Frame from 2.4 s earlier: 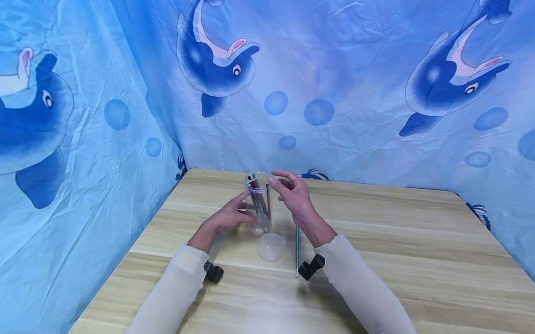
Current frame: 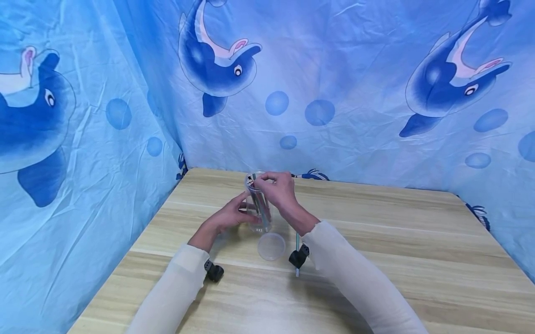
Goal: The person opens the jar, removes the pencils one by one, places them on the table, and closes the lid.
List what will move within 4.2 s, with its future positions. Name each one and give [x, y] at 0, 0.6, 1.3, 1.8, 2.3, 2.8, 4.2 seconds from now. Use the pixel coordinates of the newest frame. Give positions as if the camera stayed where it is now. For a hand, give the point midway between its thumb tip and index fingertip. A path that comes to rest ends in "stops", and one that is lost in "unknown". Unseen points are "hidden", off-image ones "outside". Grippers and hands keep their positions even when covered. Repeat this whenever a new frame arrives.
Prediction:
teal pencil: hidden [261, 199] [264, 190] [267, 186] [270, 186] [270, 184] [285, 170]
right hand: [251, 183] [252, 182] [258, 165] [267, 161] [273, 161] [273, 162] [299, 149]

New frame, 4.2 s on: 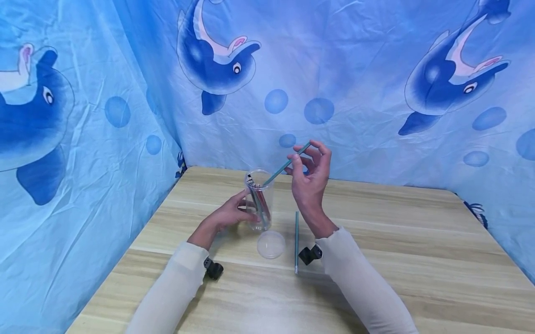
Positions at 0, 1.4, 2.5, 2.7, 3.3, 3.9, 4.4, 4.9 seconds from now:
teal pencil: [283, 168] [318, 190] [320, 219] [321, 220] [313, 234] [312, 239] stops
right hand: [298, 148] [326, 160] [314, 185] [313, 190] [307, 206] [305, 212] [303, 216] [303, 218]

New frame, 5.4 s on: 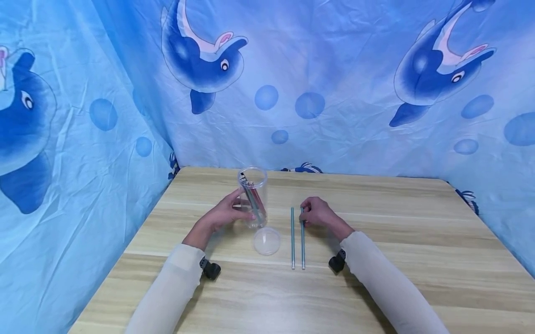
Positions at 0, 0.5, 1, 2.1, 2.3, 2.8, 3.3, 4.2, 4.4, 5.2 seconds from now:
right hand: [297, 215] [296, 214] [295, 214] [297, 211] [299, 208] [299, 190] [283, 181] [256, 180] [251, 180] [241, 185]

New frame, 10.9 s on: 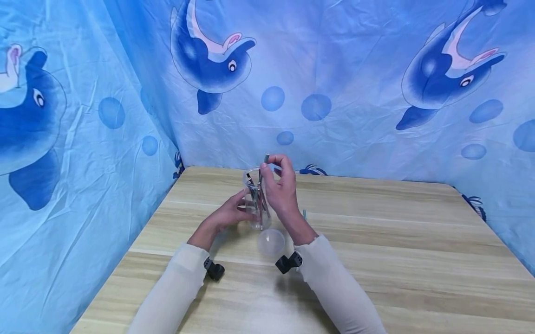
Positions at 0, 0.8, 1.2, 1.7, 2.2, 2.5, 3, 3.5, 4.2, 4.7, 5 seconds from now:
teal pencil: [262, 185] [265, 183] [274, 172] [286, 167] [299, 165] [304, 169] [309, 194] [316, 218] [320, 232] [316, 239] [317, 241]
right hand: [259, 163] [269, 160] [286, 151] [307, 147] [329, 145] [332, 147] [322, 164] [313, 183] [313, 203] [309, 209] [310, 210]

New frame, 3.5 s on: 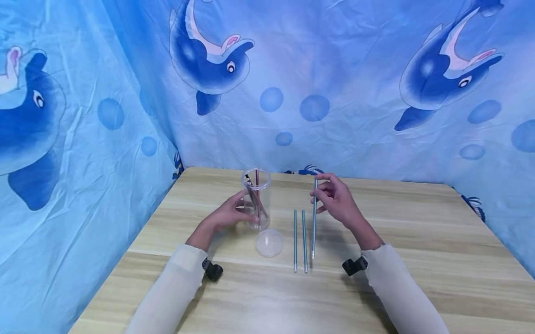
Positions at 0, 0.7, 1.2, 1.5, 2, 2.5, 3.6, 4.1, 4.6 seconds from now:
teal pencil: [314, 218] [319, 233] [315, 240] stops
right hand: [311, 183] [312, 203] [307, 210] stops

